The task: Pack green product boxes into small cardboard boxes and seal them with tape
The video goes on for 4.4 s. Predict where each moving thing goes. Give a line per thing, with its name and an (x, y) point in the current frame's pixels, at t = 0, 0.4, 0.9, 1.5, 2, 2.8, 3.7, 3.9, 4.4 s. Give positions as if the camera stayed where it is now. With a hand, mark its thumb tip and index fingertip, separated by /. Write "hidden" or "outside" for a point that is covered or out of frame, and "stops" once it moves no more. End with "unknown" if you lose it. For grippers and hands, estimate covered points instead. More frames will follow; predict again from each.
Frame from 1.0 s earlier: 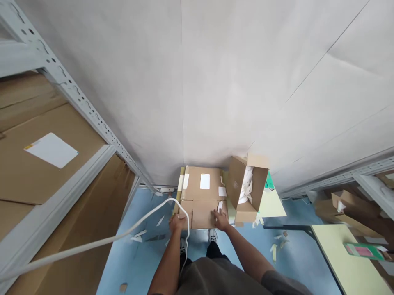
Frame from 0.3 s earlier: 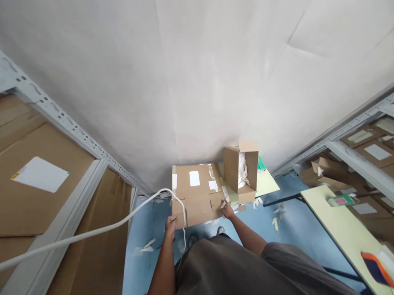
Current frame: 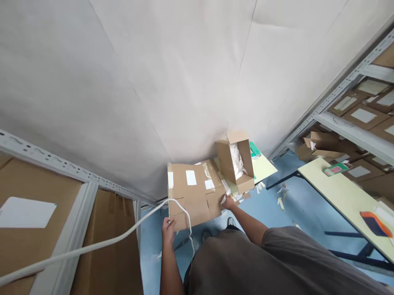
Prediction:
small brown cardboard box with white labels: (195, 195) (180, 191) (204, 182) (324, 181) (359, 178) outside (390, 178) (382, 173) (386, 176)
green product box: (337, 169) (337, 169) (337, 169) (337, 169) (337, 169) (337, 169) (334, 161) (332, 160) (329, 155)
left hand: (177, 215)/(171, 219) (166, 220)/(157, 219) unknown
right hand: (222, 204)/(222, 195) (206, 197)/(209, 188) (234, 185)/(226, 181) (362, 208)/(351, 203) outside/(391, 207) outside outside outside outside

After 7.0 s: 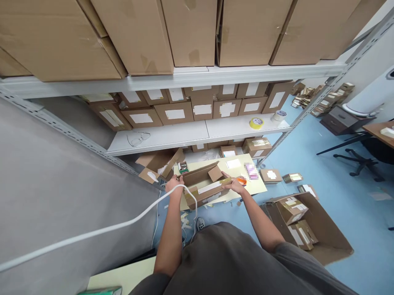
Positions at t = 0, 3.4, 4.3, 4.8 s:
orange and blue tape dispenser: (241, 181) (239, 178) (220, 183) (220, 184)
left hand: (182, 177)/(178, 177) (195, 185)/(190, 185) (202, 183)/(196, 178) unknown
right hand: (222, 187)/(220, 173) (242, 184)/(241, 179) (222, 187)/(222, 185) (222, 189)/(222, 186)

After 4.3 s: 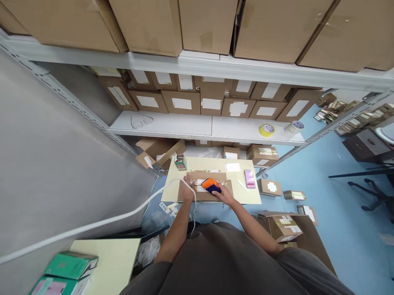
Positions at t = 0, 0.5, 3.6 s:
orange and blue tape dispenser: (211, 186) (210, 187) (226, 182)
right hand: (212, 191)/(213, 188) (211, 193)/(212, 190) (226, 183)/(231, 182)

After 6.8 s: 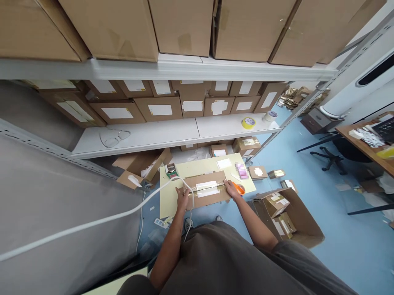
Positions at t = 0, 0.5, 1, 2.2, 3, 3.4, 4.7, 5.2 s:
small brown cardboard box with white labels: (206, 189) (206, 182) (206, 176) (207, 176) (204, 177) (205, 177) (203, 211) outside

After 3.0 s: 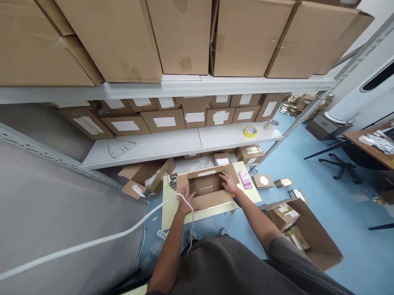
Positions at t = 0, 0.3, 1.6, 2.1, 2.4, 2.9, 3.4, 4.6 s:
small brown cardboard box with white labels: (207, 187) (208, 187) (205, 224) outside outside outside outside outside
left hand: (202, 209)/(197, 196) (201, 208)/(202, 206) (208, 261)/(210, 260) outside outside outside outside outside
right hand: (223, 184)/(218, 176) (219, 177)/(215, 166) (206, 205)/(200, 200) outside outside outside outside outside

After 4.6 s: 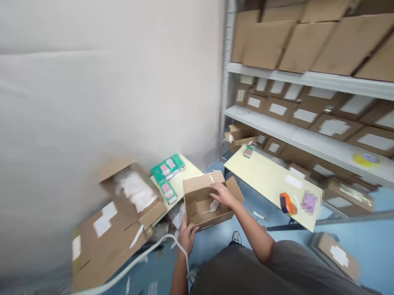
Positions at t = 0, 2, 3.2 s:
small brown cardboard box with white labels: (208, 202) (264, 157) (264, 156)
green product box: (249, 150) (245, 144) (264, 164)
piece of white packing paper: (215, 205) (266, 155) hidden
left hand: (195, 227)/(198, 228) (242, 142)/(245, 139) (256, 153)/(260, 148)
right hand: (211, 194)/(207, 188) (246, 138)/(247, 136) (281, 158)/(285, 161)

